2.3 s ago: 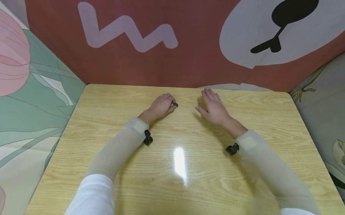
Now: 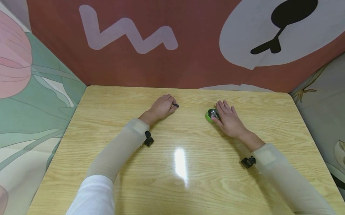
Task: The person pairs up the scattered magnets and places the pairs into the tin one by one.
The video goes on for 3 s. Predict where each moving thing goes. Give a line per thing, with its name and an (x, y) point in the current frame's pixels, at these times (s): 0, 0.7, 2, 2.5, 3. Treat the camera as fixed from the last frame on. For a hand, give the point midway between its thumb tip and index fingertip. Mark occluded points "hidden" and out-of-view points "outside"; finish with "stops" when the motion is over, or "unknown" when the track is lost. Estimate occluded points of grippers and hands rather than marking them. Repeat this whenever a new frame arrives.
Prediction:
pair of small dark magnets: (176, 106) (182, 104) (205, 105) (211, 109) (212, 112)
left hand: (177, 105) (183, 104) (206, 105) (213, 109) (213, 112)

